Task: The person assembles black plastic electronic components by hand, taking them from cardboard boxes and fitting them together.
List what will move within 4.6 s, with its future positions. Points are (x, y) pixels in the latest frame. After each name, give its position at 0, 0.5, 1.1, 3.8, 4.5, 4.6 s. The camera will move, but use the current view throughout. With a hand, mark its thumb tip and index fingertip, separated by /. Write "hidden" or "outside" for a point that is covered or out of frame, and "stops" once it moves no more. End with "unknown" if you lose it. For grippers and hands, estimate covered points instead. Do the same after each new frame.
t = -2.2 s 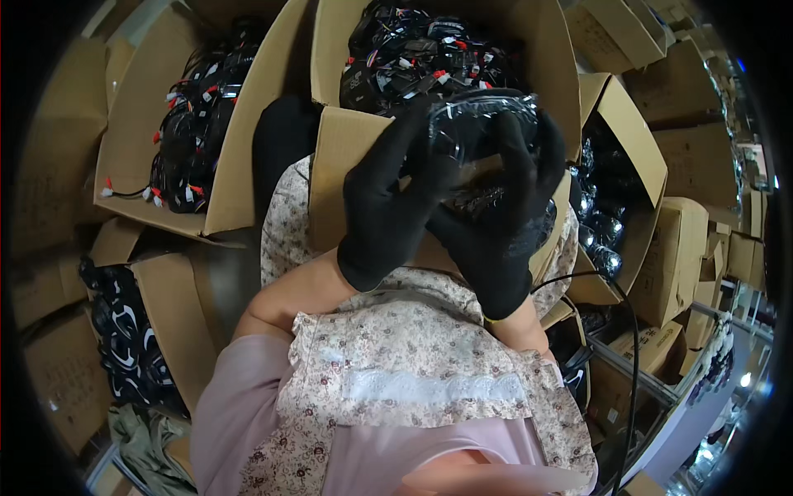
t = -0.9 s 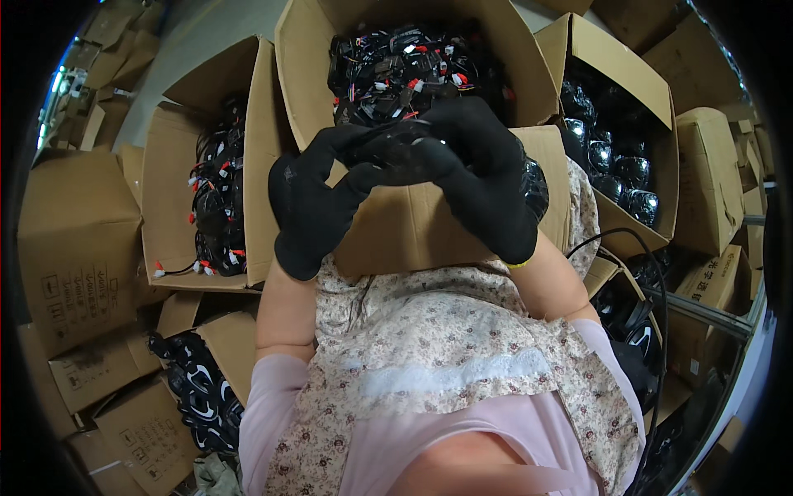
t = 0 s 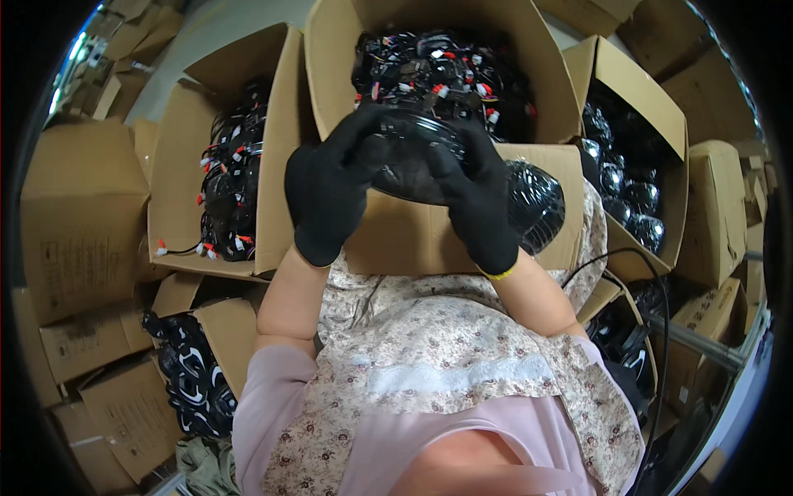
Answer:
black display unit with film-wrapped cover: (415, 155) (409, 160) (413, 175) hidden hidden hidden
black display unit with wires: hidden hidden hidden hidden (450, 31) (464, 43)
left hand: (384, 141)/(381, 116) (402, 173)/(377, 115) (412, 188)/(396, 163) (374, 106)/(374, 103) (387, 27)/(416, 23) (397, 37)/(423, 29)
right hand: (430, 151)/(435, 124) (416, 186)/(440, 119) (411, 200)/(419, 142) (627, 188)/(623, 171) (522, 115)/(535, 68) (518, 110)/(528, 67)

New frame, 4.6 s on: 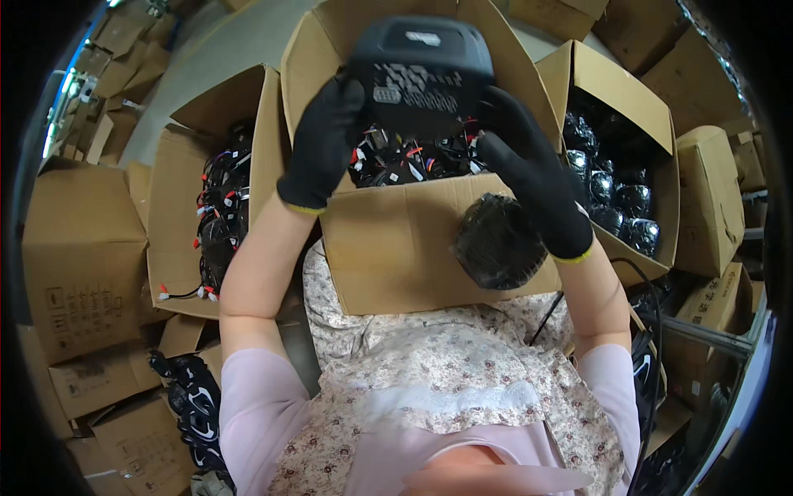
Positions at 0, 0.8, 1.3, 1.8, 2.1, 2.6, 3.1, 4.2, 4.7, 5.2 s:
black display unit with wires: (419, 74) (441, 164) (479, 169) (460, 163) (457, 171) (471, 170) (449, 187) (436, 190) (461, 176) (454, 180)
film-wrapped tinted plastic cover: (499, 239) (491, 234) (520, 199) (472, 176) (460, 188) (474, 188) (453, 200) (433, 237) (462, 191) (464, 187)
stack of film-wrapped covers: (499, 243) (489, 243) (469, 260) stops
left hand: (349, 80)/(376, 65) (403, 181)/(424, 149) (456, 185)/(480, 141) (447, 202)/(439, 152) (425, 210)/(434, 153) (424, 199)/(433, 155) (433, 217)/(416, 170) (374, 212)/(362, 158) (416, 201)/(410, 161) (423, 208)/(404, 182)
right hand: (479, 141)/(487, 90) (493, 286)/(521, 207) (493, 255)/(557, 166) (456, 231)/(496, 156) (511, 168)/(503, 135) (508, 163)/(507, 145) (501, 172)/(493, 154) (461, 238)/(474, 224) (508, 180)/(492, 162) (510, 170)/(481, 148)

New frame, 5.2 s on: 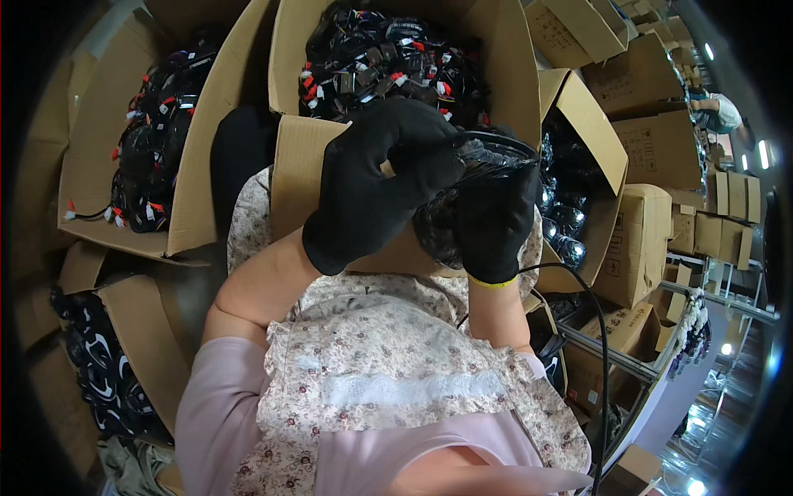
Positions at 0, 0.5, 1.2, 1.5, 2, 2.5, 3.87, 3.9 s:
black display unit with wires: (477, 151) (442, 147) (427, 135) (425, 133) (428, 142) (402, 100) (398, 140) (397, 139)
film-wrapped tinted plastic cover: (486, 161) (456, 187) (424, 151) (423, 151) (427, 154) (403, 106) (408, 198) (407, 197)
left hand: (452, 166)/(441, 133) (440, 195)/(440, 166) (372, 136)/(369, 105) (378, 124)/(364, 94) (406, 159)/(397, 100) (327, 113)/(361, 91) (384, 196)/(374, 181) (384, 197)/(374, 181)
right hand: (521, 163)/(502, 132) (436, 193)/(459, 154) (463, 181)/(496, 113) (439, 179)/(468, 129) (439, 172)/(458, 136) (436, 147)/(460, 105) (396, 184)/(484, 104) (396, 184)/(482, 104)

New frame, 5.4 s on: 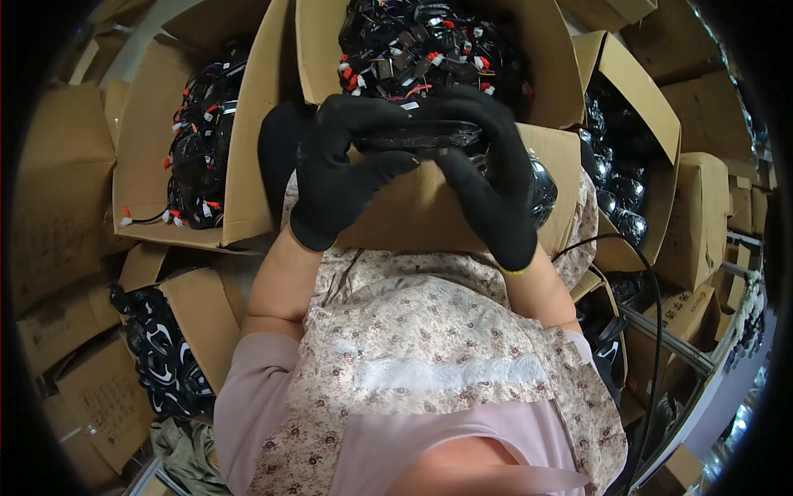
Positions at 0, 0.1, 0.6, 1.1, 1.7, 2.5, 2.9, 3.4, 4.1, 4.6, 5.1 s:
black display unit with wires: (419, 126) (419, 125) (425, 131) (444, 140) (428, 129) (445, 141) (444, 137) (438, 137) (384, 81) (402, 26) (285, 27)
film-wrapped tinted plastic cover: (419, 139) (418, 142) (420, 180) (449, 185) (437, 180) (455, 152) (448, 148) (436, 160) (384, 83) (405, 28) (302, 18)
left hand: (410, 165)/(390, 106) (412, 166)/(385, 102) (398, 171)/(374, 134) (409, 190)/(397, 151) (432, 185)/(425, 155) (450, 168)/(438, 128) (443, 152)/(433, 132) (440, 157)/(436, 133) (311, 78)/(349, 56) (288, 40)/(351, 9) (201, 25)/outside
right hand: (443, 153)/(468, 100) (434, 161)/(452, 117) (434, 194)/(474, 165) (455, 205)/(494, 161) (425, 184)/(450, 158) (451, 159)/(461, 132) (449, 157)/(459, 135) (445, 164)/(440, 137) (458, 152)/(494, 83) (446, 129)/(475, 38) (417, 28)/(399, 9)

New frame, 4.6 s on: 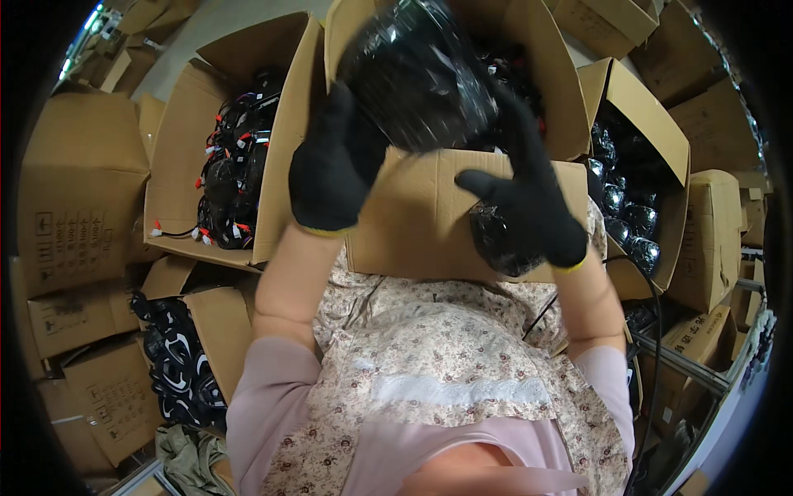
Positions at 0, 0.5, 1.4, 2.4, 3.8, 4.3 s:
black display unit with wires: (415, 77) (330, 78) (210, 137) (221, 133) stops
film-wrapped tinted plastic cover: (418, 79) (331, 74) hidden hidden hidden hidden
black display unit with wires: hidden hidden hidden (432, 77) outside (431, 133)
left hand: (319, 89)/(372, 61) (246, 70)/(306, 30) (230, 126)/(232, 128) (433, 78)/(429, 75) outside (405, 137)/(407, 111)
right hand: (454, 169)/(477, 86) (429, 77)/(413, 59) (588, 93)/(581, 88) (525, 235)/(512, 205) (556, 202)/(560, 164) (501, 263)/(524, 199)

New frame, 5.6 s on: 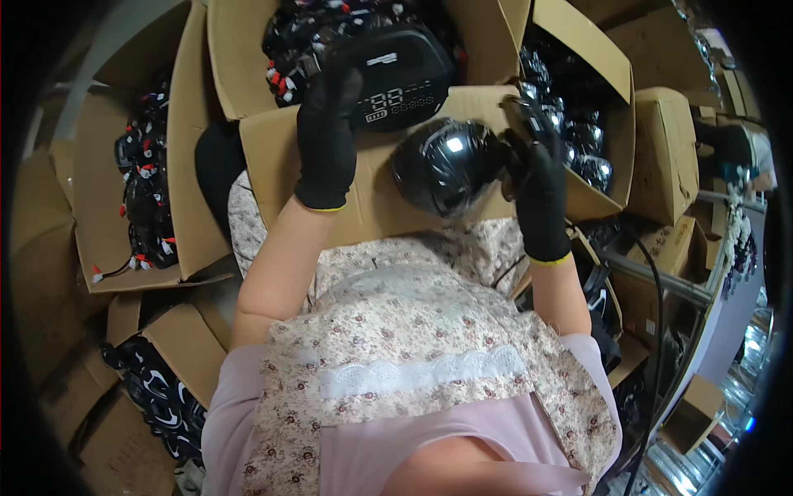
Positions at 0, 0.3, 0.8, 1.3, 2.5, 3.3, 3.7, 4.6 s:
black display unit with wires: (390, 78) (390, 53) (387, 59) (378, 72) (359, 105) (356, 120) (345, 131) (345, 135)
film-wrapped tinted plastic cover: (520, 136) (415, 75) (396, 80) (399, 82) (364, 123) (362, 139) (349, 149) (352, 150)
left hand: (364, 82)/(366, 60) (336, 84)/(350, 60) (340, 120)/(340, 83) (377, 131)/(345, 83) (365, 129)/(335, 81) (364, 138)/(338, 86) (357, 146)/(338, 104) (339, 163)/(330, 123)
right hand: (514, 155)/(529, 115) (395, 139)/(441, 38) (362, 133)/(384, 42) (364, 133)/(390, 48) (396, 103)/(395, 85) (379, 139)/(381, 93) (368, 141)/(366, 108) (351, 164)/(349, 129)

